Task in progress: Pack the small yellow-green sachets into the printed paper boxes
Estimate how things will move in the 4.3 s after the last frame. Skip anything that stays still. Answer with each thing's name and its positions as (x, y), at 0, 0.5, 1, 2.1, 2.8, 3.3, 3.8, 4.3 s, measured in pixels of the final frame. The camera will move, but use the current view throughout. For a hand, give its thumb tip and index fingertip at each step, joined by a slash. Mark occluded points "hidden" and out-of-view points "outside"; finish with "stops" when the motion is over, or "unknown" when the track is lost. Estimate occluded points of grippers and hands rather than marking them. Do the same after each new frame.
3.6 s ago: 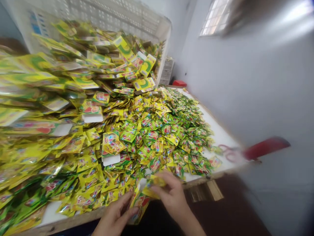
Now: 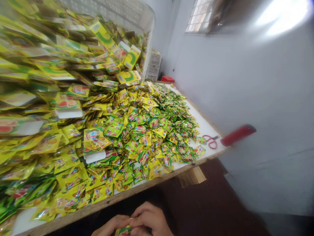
yellow printed paper box: (95, 144) (95, 144) (95, 144) (95, 144) (114, 143) (109, 149) (101, 160) (123, 177)
bunch of yellow-green sachets: hidden (144, 157) (160, 161) (143, 175) (148, 174) (153, 160) (152, 158) (129, 172)
right hand: outside/(128, 228) (140, 159)/(144, 153) (158, 160)/(161, 161) (143, 179)/(143, 178) (146, 174)/(148, 176) (150, 158)/(150, 157) (149, 156)/(151, 156) (128, 175)/(125, 173)

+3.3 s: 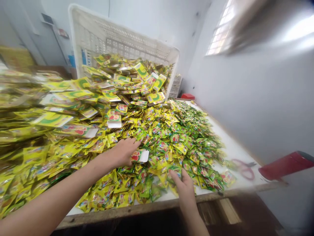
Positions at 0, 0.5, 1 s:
yellow printed paper box: (137, 156) (131, 165) (146, 185)
bunch of yellow-green sachets: (174, 174) (174, 171) (153, 180)
left hand: (130, 160)/(140, 146) (127, 170)/(131, 163) (144, 187)/(146, 173)
right hand: (172, 171)/(172, 171) (172, 168)/(172, 169) (152, 183)/(150, 180)

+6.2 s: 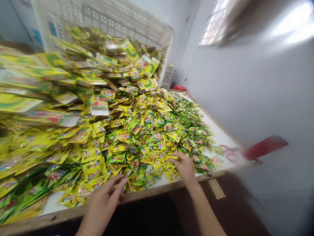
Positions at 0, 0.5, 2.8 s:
bunch of yellow-green sachets: (172, 159) (138, 180) (141, 176)
right hand: (172, 157)/(172, 156) (138, 178)/(143, 166) (135, 182)/(135, 177)

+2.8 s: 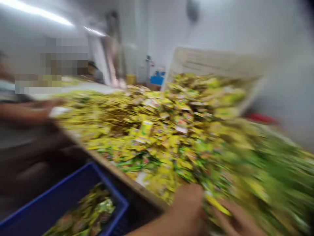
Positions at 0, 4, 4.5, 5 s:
right hand: (207, 204)/(208, 199) outside (268, 230)/(253, 214) (294, 229)/(287, 226)

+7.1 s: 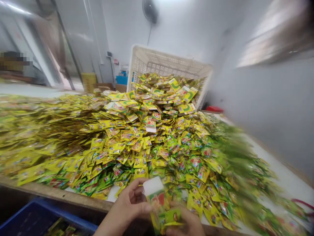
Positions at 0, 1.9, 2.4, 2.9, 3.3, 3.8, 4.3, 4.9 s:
yellow printed paper box: (158, 203) hidden hidden outside outside hidden hidden hidden
bunch of yellow-green sachets: hidden hidden hidden hidden hidden hidden (195, 198) (178, 185)

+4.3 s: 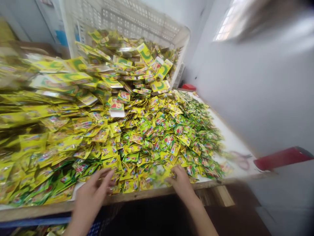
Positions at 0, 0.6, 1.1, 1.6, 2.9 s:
yellow printed paper box: (116, 108) (116, 108) (116, 108) (126, 114) (154, 220)
bunch of yellow-green sachets: (168, 174) (151, 171) (156, 171) hidden hidden
right hand: (170, 178)/(172, 175) (150, 169)/(152, 167) (155, 173)/(159, 177) unknown

